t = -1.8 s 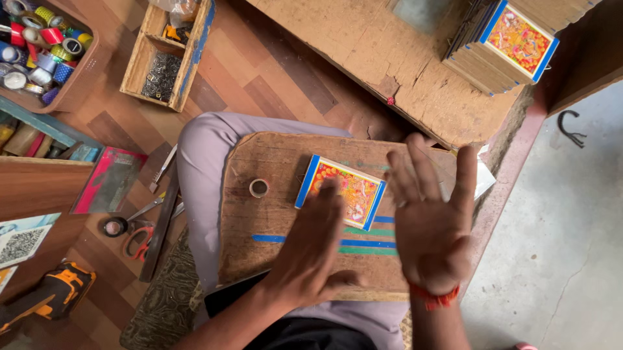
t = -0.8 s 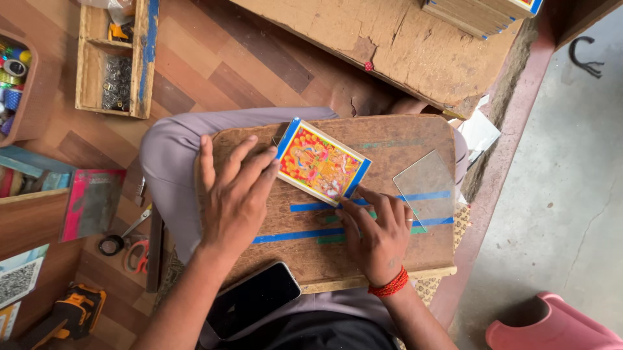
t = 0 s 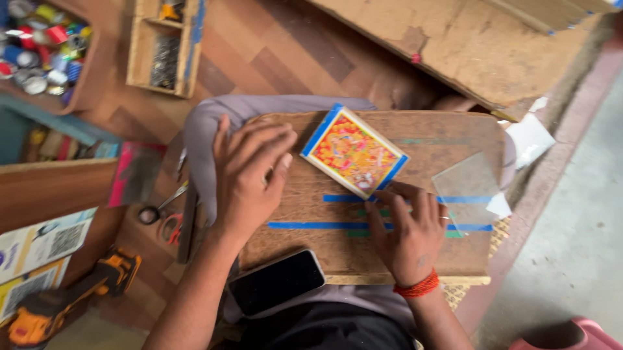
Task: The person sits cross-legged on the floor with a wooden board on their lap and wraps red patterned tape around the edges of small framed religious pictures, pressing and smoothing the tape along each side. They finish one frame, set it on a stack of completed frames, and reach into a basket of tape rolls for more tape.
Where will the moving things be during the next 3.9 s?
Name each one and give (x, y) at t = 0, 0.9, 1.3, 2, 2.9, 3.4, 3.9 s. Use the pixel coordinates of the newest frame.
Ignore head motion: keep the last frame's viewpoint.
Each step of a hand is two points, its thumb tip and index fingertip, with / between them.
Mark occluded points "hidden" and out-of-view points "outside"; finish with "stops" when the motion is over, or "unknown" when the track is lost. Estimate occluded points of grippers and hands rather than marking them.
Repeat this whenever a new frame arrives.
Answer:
red patterned tape roll: (272, 177) (332, 234) (381, 226) (402, 216) (401, 213) hidden hidden
left hand: (284, 157)/(288, 137) (338, 243)/(333, 229) (308, 177)/(303, 176) (315, 148)/(310, 140) (315, 149)/(309, 143) (312, 148)/(307, 143) (305, 155)/(299, 151)
right hand: (369, 205)/(379, 196) (349, 234)/(357, 236) (376, 235)/(380, 229) (393, 231)/(381, 203) (395, 225)/(377, 195) (389, 222)/(373, 192) (368, 197)/(369, 175)

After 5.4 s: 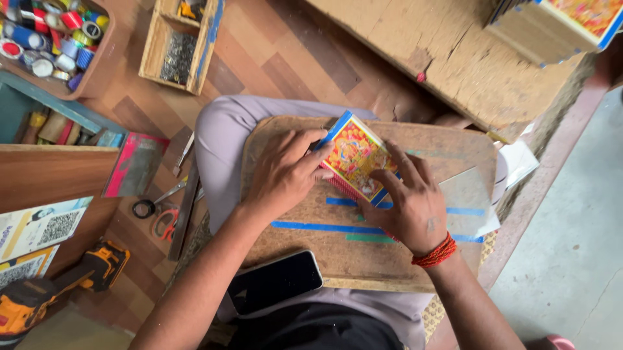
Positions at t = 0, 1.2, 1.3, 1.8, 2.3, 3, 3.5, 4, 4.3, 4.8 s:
small framed religious picture: (358, 158) (385, 210) (380, 214) (373, 231) (379, 226) (358, 217) (360, 223) (360, 229) (356, 239) (362, 253)
red patterned tape roll: hidden (372, 302) (363, 283) (367, 290) (374, 285) (362, 281) (364, 286) (368, 285) (364, 287) (361, 284)
left hand: (332, 176)/(333, 143) (363, 211)/(358, 164) (369, 235)/(348, 147) (386, 253)/(326, 142) (354, 203)/(370, 166) (346, 199)/(359, 168) (354, 217)/(351, 182) (362, 231)/(352, 194) (358, 242)/(350, 197) (361, 262)/(331, 232)
right hand: (364, 199)/(372, 172) (374, 270)/(400, 229) (373, 269)/(396, 223) (385, 277)/(395, 223) (413, 285)/(383, 229) (382, 282)/(383, 242) (394, 249)/(400, 231) (413, 188)/(419, 210) (408, 244)/(415, 216) (435, 258)/(430, 250)

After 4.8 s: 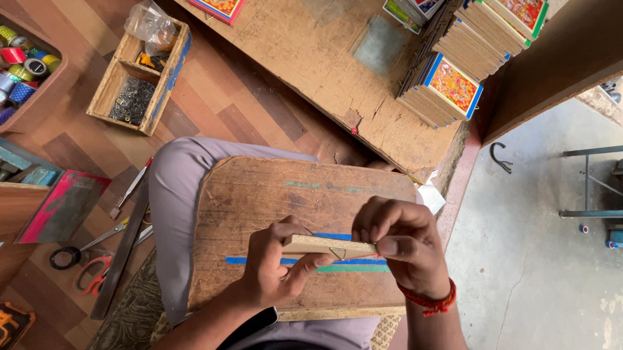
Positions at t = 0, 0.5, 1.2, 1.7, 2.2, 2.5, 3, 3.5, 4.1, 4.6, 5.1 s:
small framed religious picture: (331, 249) (328, 246) (319, 227) (343, 260) (347, 286) (334, 266) (351, 245) (369, 240) (362, 247) (344, 257) (343, 254)
red patterned tape roll: (327, 284) (325, 281) (334, 285) (335, 319) outside (327, 310) (314, 249) (331, 238) (314, 234) (277, 192) (270, 193)
left hand: (329, 260)/(304, 237) (328, 253)/(310, 227) (319, 222)/(311, 196) (336, 239)/(343, 214) (342, 255)/(351, 238) (338, 238)/(349, 233) (296, 194)/(310, 202) (332, 228)/(317, 233) (313, 240)/(315, 236) (289, 212)/(289, 164) (317, 213)/(278, 164)
right hand: (384, 244)/(380, 241) (375, 236)/(383, 224) (339, 273)/(382, 216) (362, 336)/(391, 210) (374, 233)/(380, 233) (381, 290)/(372, 268) (370, 259)/(371, 248) (378, 257)/(379, 248) (364, 263)/(363, 255) (349, 269)/(361, 265) (356, 255)/(360, 252)

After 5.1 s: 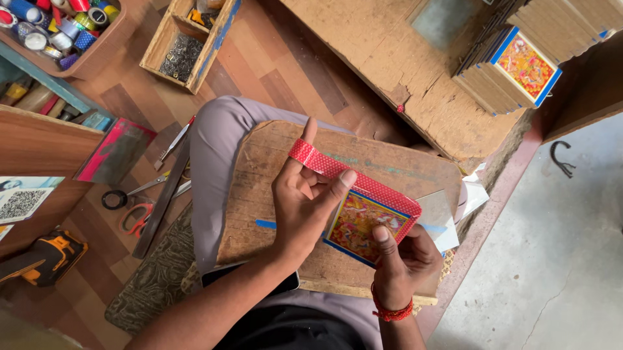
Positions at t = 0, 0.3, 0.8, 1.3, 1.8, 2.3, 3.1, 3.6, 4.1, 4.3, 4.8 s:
small framed religious picture: (370, 224) (371, 225) (343, 218) (327, 223) (351, 174) (339, 187) (311, 194) (330, 192) (346, 186) (368, 185) (365, 180)
red patterned tape roll: (302, 152) (303, 155) (328, 158) (328, 150) (298, 111) (285, 145) (268, 156) (270, 151) (361, 162) (352, 136) (338, 135)
left hand: (348, 175)/(313, 122) (351, 179)/(312, 123) (358, 176)/(342, 124) (352, 183)/(346, 126) (348, 153)/(306, 79) (332, 163)/(293, 109) (311, 191)/(272, 122) (316, 188)/(275, 118) (381, 215)/(381, 130) (381, 173)/(373, 107) (354, 143)/(352, 104)
right hand: (382, 229)/(388, 226) (384, 232)/(391, 229) (390, 216)/(387, 196) (360, 225)/(362, 170) (355, 178)/(396, 130) (346, 194)/(340, 174) (309, 197)/(307, 173) (338, 210)/(341, 188) (362, 220)/(378, 208) (370, 203)/(379, 197) (367, 196)/(377, 192)

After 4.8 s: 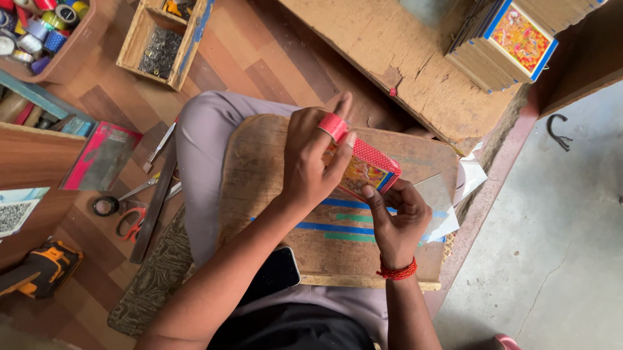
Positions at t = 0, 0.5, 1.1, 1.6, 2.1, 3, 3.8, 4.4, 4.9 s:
small framed religious picture: (364, 171) (363, 185) (359, 188) (357, 187) (359, 189) (362, 193) (360, 194) (355, 200) (337, 219)
red patterned tape roll: (333, 126) (349, 151) (348, 153) (341, 151) (338, 156) (342, 161) (340, 153) (327, 171) (308, 199)
left hand: (350, 133)/(346, 93) (356, 157)/(366, 122) (354, 157)/(368, 126) (350, 156)/(358, 122) (347, 160)/(353, 131) (353, 163)/(360, 141) (350, 156)/(359, 133) (357, 184)/(353, 151) (346, 209)/(339, 189)
right hand: (367, 187)/(377, 182) (396, 177)/(384, 173) (369, 176)/(375, 147) (356, 168)/(359, 143) (355, 172)/(355, 152) (361, 178)/(358, 153) (359, 185)/(367, 146) (369, 190)/(366, 194) (365, 225)/(371, 208)

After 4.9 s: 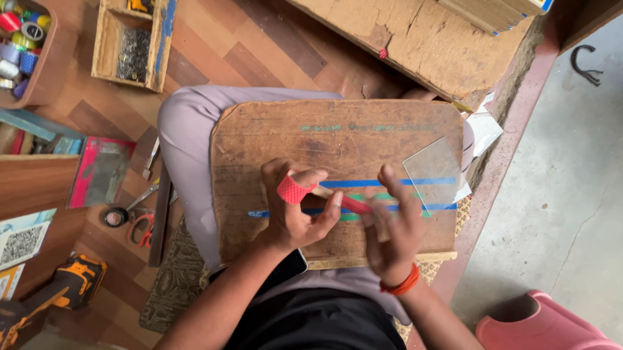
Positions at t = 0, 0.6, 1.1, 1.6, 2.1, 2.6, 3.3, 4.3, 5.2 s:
small framed religious picture: (339, 200) (337, 204) (337, 204) (354, 167) (353, 140) (360, 120) stops
red patterned tape roll: (293, 189) (295, 197) (298, 190) (282, 178) (254, 157) hidden hidden hidden hidden
brown plastic basket of tape rolls: (21, 51) (21, 51) (21, 51) (21, 51) (21, 51) (21, 51) outside (65, 26) (65, 26)
left hand: (337, 192)/(323, 174) (331, 195)/(319, 177) (332, 190)/(322, 166) (334, 190)/(309, 155) (259, 173)/(276, 157) (180, 82)/(188, 86) (112, 38)/outside (83, 42)/(53, 19) (94, 17)/outside
right hand: (359, 207)/(363, 189) (352, 218)/(352, 205) (360, 223)/(369, 210) (413, 190)/(463, 160) (346, 138)/(349, 110) (387, 88)/(379, 77) (355, 83)/(346, 72) (347, 91)/(344, 82) (336, 104)/(337, 93)

